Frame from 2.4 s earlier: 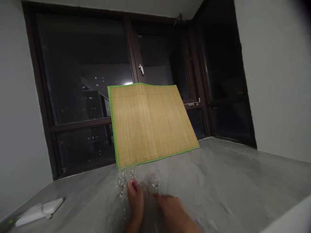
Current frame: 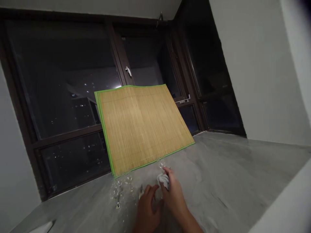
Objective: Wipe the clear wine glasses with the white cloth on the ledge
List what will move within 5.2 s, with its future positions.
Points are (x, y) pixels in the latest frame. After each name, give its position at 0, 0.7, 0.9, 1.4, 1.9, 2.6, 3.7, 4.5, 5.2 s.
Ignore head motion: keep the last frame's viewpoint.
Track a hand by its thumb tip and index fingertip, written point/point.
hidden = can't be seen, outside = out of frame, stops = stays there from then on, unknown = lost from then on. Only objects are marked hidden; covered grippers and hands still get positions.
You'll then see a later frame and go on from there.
white cloth: (163, 181) (165, 186) (161, 201) (163, 191) (159, 193) (159, 192) (163, 186) (164, 189) (179, 180)
clear wine glass: (154, 186) (155, 188) (156, 194) (157, 192) (155, 191) (158, 192) (160, 188) (160, 189) (157, 184)
left hand: (159, 199)/(157, 187) (152, 188)/(151, 182) (149, 187)/(153, 190) (148, 185)/(151, 186) (150, 187)/(152, 187) (162, 200)/(160, 185) (158, 197)/(155, 183) (157, 197)/(154, 182) (159, 191)/(150, 182)
right hand: (163, 182)/(162, 169) (163, 185)/(164, 173) (161, 190)/(160, 176) (167, 193)/(166, 169) (161, 193)/(161, 177) (163, 186)/(163, 177) (170, 185)/(172, 169) (171, 190)/(165, 175) (186, 177)/(187, 170)

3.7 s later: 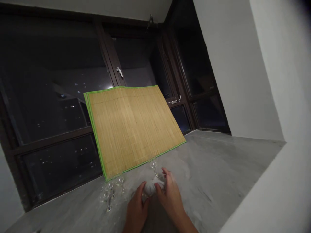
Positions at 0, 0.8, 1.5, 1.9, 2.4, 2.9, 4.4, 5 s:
white cloth: (152, 186) (153, 188) (168, 179) (167, 179) (167, 179) (167, 180) (153, 210) (156, 199)
clear wine glass: (149, 188) (150, 189) (146, 185) (143, 184) (143, 186) (144, 186) (148, 180) (148, 180)
clear wine glass: (106, 197) (106, 197) (106, 197) (106, 197) (106, 197) (106, 197) hidden (117, 188)
left hand: (148, 198)/(145, 183) (148, 197)/(145, 183) (149, 191)/(141, 183) (147, 187)/(142, 182) (145, 190)/(140, 183) (147, 191)/(142, 183) unknown
right hand: (159, 184)/(161, 169) (160, 189)/(154, 175) (174, 175)/(176, 168) (173, 178)/(175, 169) (173, 177)/(175, 169) (173, 177)/(175, 169) (150, 218)/(150, 198) (151, 206)/(156, 187)

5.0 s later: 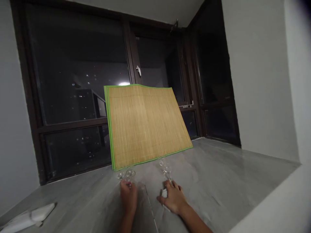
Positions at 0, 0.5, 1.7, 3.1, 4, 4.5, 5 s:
white cloth: (164, 194) (165, 191) (162, 193) (164, 184) (161, 189) (158, 188) (158, 191)
clear wine glass: (128, 177) (136, 176) (149, 184) (157, 184) (156, 188) (154, 186) (155, 189)
left hand: (131, 183)/(128, 179) (135, 184)/(133, 178) (143, 189)/(143, 179) (151, 192)/(154, 178) (149, 194)/(155, 181) (150, 194)/(153, 181) (155, 196)/(158, 184)
right hand: (160, 198)/(164, 183) (160, 196)/(163, 182) (164, 199)/(158, 182) (167, 187)/(165, 176) (165, 193)/(161, 176) (161, 200)/(158, 175) (157, 203)/(156, 177)

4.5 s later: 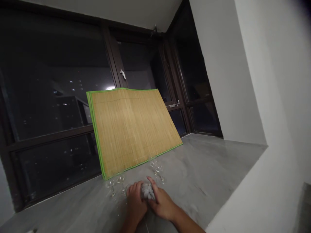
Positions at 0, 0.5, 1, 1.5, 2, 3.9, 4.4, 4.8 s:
white cloth: (148, 192) (148, 194) (149, 192) (151, 189) (153, 186) (136, 215) (122, 216) (143, 191)
clear wine glass: (144, 190) (146, 192) (146, 191) (146, 189) (137, 181) hidden (146, 181) (144, 177)
left hand: (141, 199)/(144, 185) (146, 200)/(149, 187) (143, 197)/(145, 182) (141, 196)/(144, 183) (139, 187)/(134, 179) unknown
right hand: (151, 203)/(148, 177) (147, 207)/(146, 180) (147, 198)/(145, 182) (150, 195)/(149, 179) (153, 191)/(153, 175) (140, 219)/(139, 185) (133, 207)/(126, 185) (146, 200)/(144, 175)

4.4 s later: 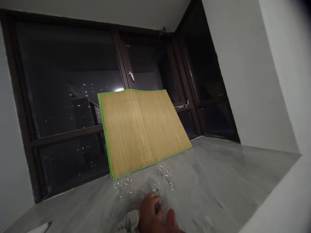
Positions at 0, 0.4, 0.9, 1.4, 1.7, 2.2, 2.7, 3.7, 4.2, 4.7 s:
white cloth: (130, 222) (152, 196) (154, 212) (150, 197) (150, 194) (149, 198) hidden hidden (139, 220) (155, 195)
clear wine glass: (155, 184) (152, 181) (152, 181) (152, 178) stops
right hand: (142, 213)/(135, 189) (155, 206)/(153, 179) (160, 218)/(151, 193) (152, 204)/(150, 186) (157, 200)/(148, 181) (154, 197)/(148, 183) (154, 205)/(148, 192) (158, 201)/(149, 183) (142, 227)/(143, 180) (156, 192)/(157, 172)

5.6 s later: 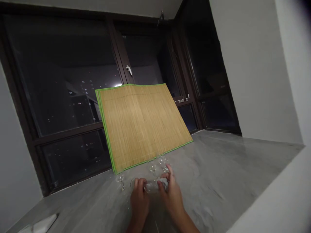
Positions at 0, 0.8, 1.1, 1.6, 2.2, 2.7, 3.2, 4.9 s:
white cloth: (162, 185) (161, 193) (160, 191) (158, 191) (184, 172) (178, 176) (177, 176) (167, 188)
clear wine glass: (152, 187) (154, 190) (154, 189) (154, 190) (155, 175) (158, 174) stops
left hand: (145, 187)/(149, 186) (144, 189)/(149, 188) (143, 189)/(148, 186) (149, 189)/(150, 190) (161, 179)/(160, 179) (162, 181)/(163, 182) (160, 182)/(161, 186) unknown
right hand: (162, 180)/(168, 165) (163, 191)/(169, 170) (162, 191)/(164, 172) (159, 197)/(157, 175) (185, 171)/(190, 162) (179, 178)/(182, 165) (179, 179)/(180, 166) (167, 195)/(170, 169)

